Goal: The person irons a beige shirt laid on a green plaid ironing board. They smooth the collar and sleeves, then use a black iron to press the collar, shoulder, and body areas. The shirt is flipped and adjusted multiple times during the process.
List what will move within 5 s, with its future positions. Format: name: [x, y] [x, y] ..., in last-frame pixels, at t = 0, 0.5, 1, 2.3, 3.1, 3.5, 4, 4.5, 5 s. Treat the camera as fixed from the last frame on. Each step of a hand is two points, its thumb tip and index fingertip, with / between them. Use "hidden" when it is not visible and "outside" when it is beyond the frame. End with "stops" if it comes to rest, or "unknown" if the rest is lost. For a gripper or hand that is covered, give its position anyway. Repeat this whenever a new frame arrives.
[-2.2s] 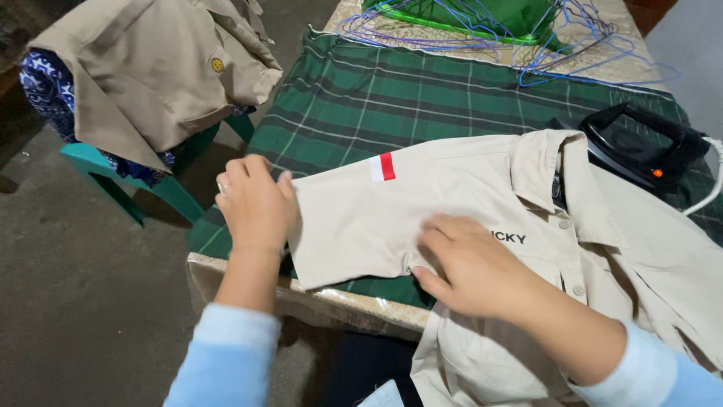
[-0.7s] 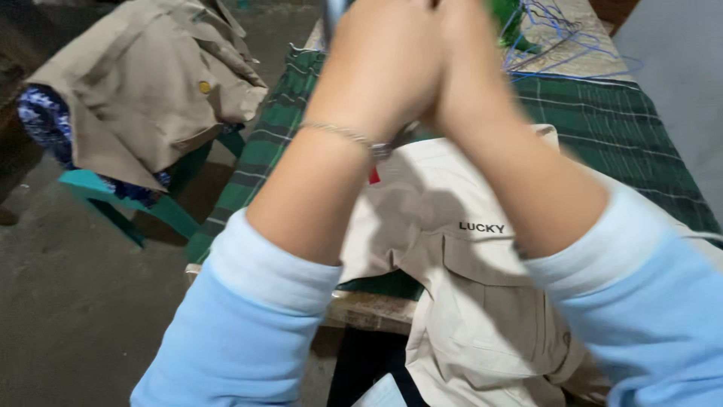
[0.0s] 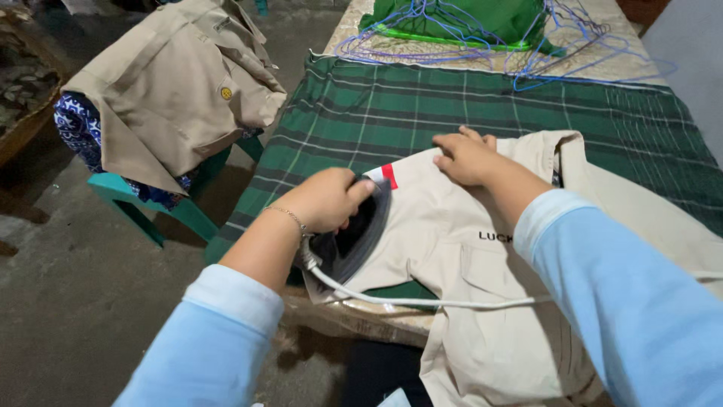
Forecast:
beige shirt with flag patch and LUCKY lettering: [514, 266] [527, 266] [559, 263] [569, 263] [562, 262] [564, 261] [572, 260] [562, 259] [559, 267]
black iron with white cord: [348, 235] [368, 242] [378, 240] [427, 213] [426, 221] [432, 229] [427, 236] [426, 232] [331, 243]
left hand: [369, 188]/[354, 206] [394, 205]/[375, 213] [402, 189]/[379, 204] [427, 162]/[425, 161] [427, 174]/[401, 154] [433, 174]/[411, 155] [431, 172]/[414, 158] [428, 180]/[416, 161] [351, 220]/[339, 199]
right hand: [436, 164]/[436, 144] [434, 148]/[443, 130] [462, 287]/[437, 266] [459, 289]/[467, 269] [454, 292]/[458, 273] [449, 294]/[452, 277] [472, 293]/[474, 272] [464, 288]/[467, 283] [447, 285]/[455, 283]

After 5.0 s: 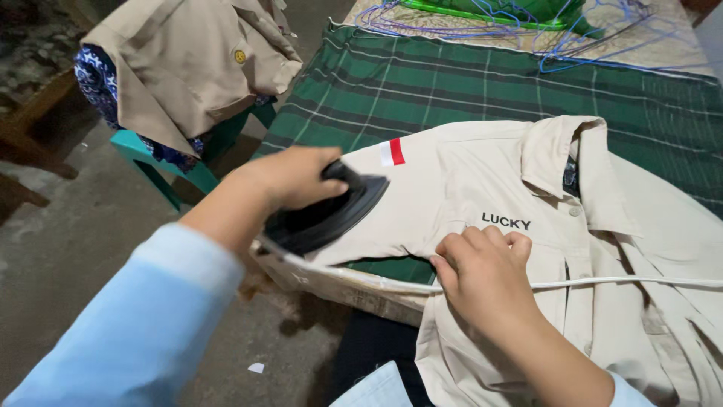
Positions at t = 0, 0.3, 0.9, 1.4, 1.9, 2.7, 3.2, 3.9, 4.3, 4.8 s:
beige shirt with flag patch and LUCKY lettering: [554, 254] [551, 256] [560, 258] [561, 255] [574, 242] [562, 251] [559, 253] [553, 260] [548, 252] [555, 244]
black iron with white cord: [324, 210] [363, 242] [407, 248] [419, 216] [445, 179] [393, 220] [416, 214] [348, 238] [329, 245] [384, 220]
left hand: [347, 191]/[339, 170] [390, 207]/[366, 190] [422, 193]/[409, 151] [435, 166]/[434, 146] [442, 134]/[423, 108] [393, 189]/[385, 156] [419, 165]/[415, 136] [381, 229]/[356, 211] [362, 235]/[331, 219] [416, 203]/[381, 185]
right hand: [436, 262]/[444, 261] [442, 259]/[450, 261] [450, 270]/[452, 264] [444, 279]/[458, 263] [487, 268]/[494, 251] [465, 283]/[472, 265] [466, 281]/[473, 258] [441, 276]/[443, 250] [441, 277]/[452, 252] [441, 276]/[452, 254]

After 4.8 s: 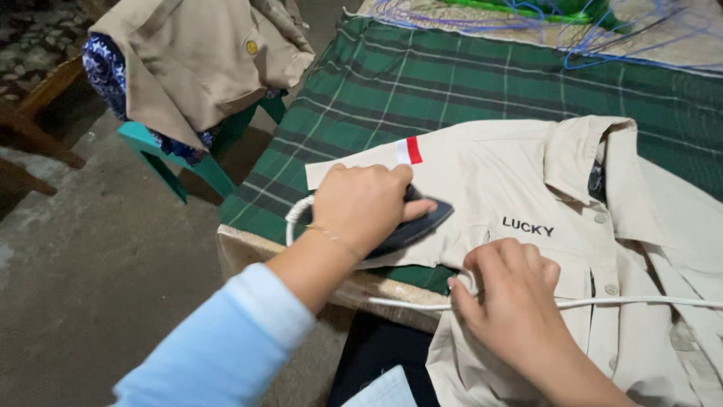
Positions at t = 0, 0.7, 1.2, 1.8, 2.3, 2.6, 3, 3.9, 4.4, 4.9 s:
beige shirt with flag patch and LUCKY lettering: [574, 254] [579, 258] [575, 248] [583, 273] [595, 292] [595, 292] [595, 292] [601, 284] [600, 304] [32, 124]
black iron with white cord: [395, 226] [373, 172] [331, 178] [326, 208] [315, 233] [561, 216] outside outside stops
left hand: [430, 210]/[394, 189] [391, 134]/[357, 132] [344, 133]/[308, 135] [345, 159]/[304, 159] [333, 179]/[294, 182] [501, 137]/[489, 91] outside [598, 186]/[572, 131] outside outside
right hand: [454, 287]/[468, 265] [468, 280]/[481, 264] [485, 288]/[499, 268] [458, 346]/[448, 301] [504, 405]/[506, 394] outside outside [653, 225]/[665, 227] outside unknown

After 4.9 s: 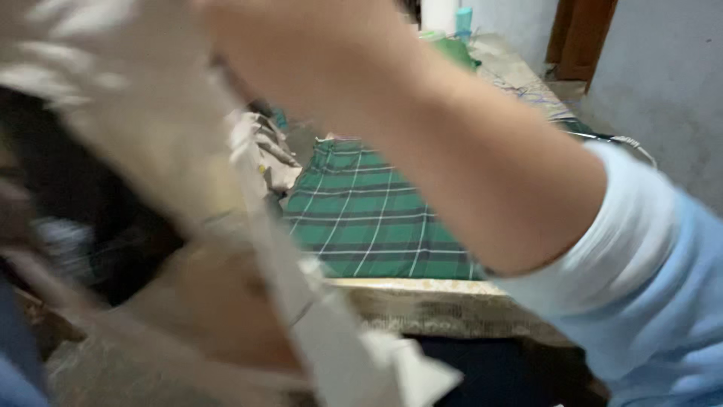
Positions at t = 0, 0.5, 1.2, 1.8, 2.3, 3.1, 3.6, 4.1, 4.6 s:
beige shirt with flag patch and LUCKY lettering: [169, 215] [357, 200] [353, 214] [363, 257] [363, 257] [315, 260] [336, 259] [339, 261] [342, 256]
black iron with white cord: [593, 136] [593, 136] [593, 136] [558, 163] [527, 182] [472, 209] [472, 181] [460, 173] [456, 158]
left hand: [91, 39]/[74, 30] [326, 28]/[316, 9] [452, 162]/[446, 159] [386, 160]/[381, 152] [385, 171]/[378, 162] [432, 178]/[444, 172] [445, 172]/[446, 160] [438, 165]/[435, 159] [432, 170]/[429, 168]
right hand: [229, 25]/[226, 22] [448, 200]/[455, 208] [502, 300]/[511, 300] [555, 156]/[566, 143] [525, 166]/[551, 147] [477, 205]/[494, 207] [477, 187]/[493, 189] [469, 175]/[484, 174] [457, 152]/[471, 149]

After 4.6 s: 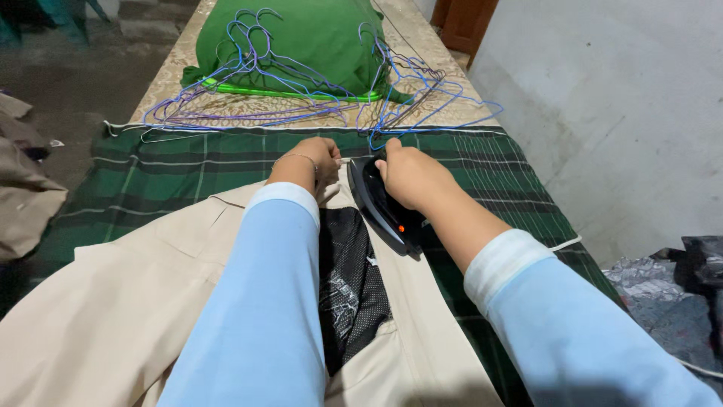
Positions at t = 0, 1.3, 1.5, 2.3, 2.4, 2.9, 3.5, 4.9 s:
beige shirt with flag patch and LUCKY lettering: [203, 300] [273, 360] [263, 340] [222, 390] [223, 395] [209, 394] outside [211, 381]
black iron with white cord: [387, 203] [447, 352] [446, 350] [466, 374] [469, 374] [466, 348] [455, 325] [399, 203]
left hand: [337, 169]/[333, 165] [360, 198]/[356, 180] [355, 223]/[358, 203] outside outside outside outside outside
right hand: [378, 163]/[397, 157] [449, 313]/[471, 317] [448, 312]/[472, 314] [474, 342]/[499, 340] [476, 343]/[501, 342] [470, 321]/[499, 313] [459, 289]/[484, 283] [393, 166]/[410, 156]

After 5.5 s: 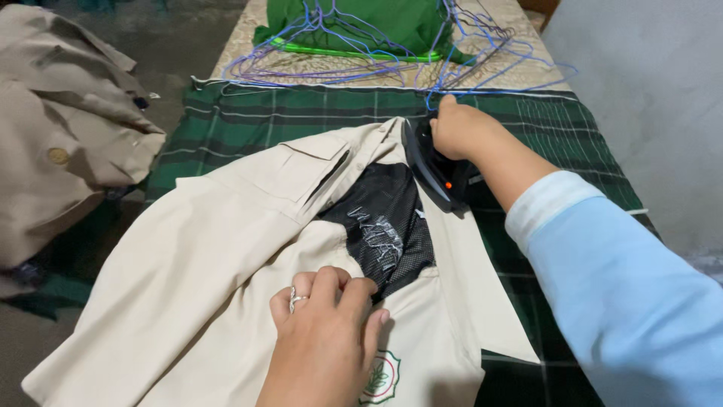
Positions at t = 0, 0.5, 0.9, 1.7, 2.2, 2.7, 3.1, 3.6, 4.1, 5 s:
beige shirt with flag patch and LUCKY lettering: [265, 266] [258, 295] [256, 335] [265, 312] [272, 255] [272, 270] [270, 327] [270, 341] [276, 319] [284, 265]
black iron with white cord: [441, 164] [438, 157] [461, 232] [461, 230] [442, 149] [446, 179] [490, 282] [494, 264] [521, 204] [581, 205]
left hand: [384, 314]/[375, 285] [374, 327]/[362, 302] [380, 374]/[364, 346] [365, 380]/[349, 347] [345, 319]/[333, 289] [361, 326]/[350, 288] [415, 393]/[402, 363] outside/[393, 390] outside/[362, 365] [318, 213]/[309, 198]
right hand: [433, 118]/[451, 107] [433, 119]/[456, 107] [458, 191]/[475, 181] [458, 180]/[479, 177] [442, 111]/[456, 96] [454, 146]/[470, 124] [485, 225]/[509, 223] [489, 207]/[512, 206] [529, 164]/[540, 149] [436, 180]/[462, 169]

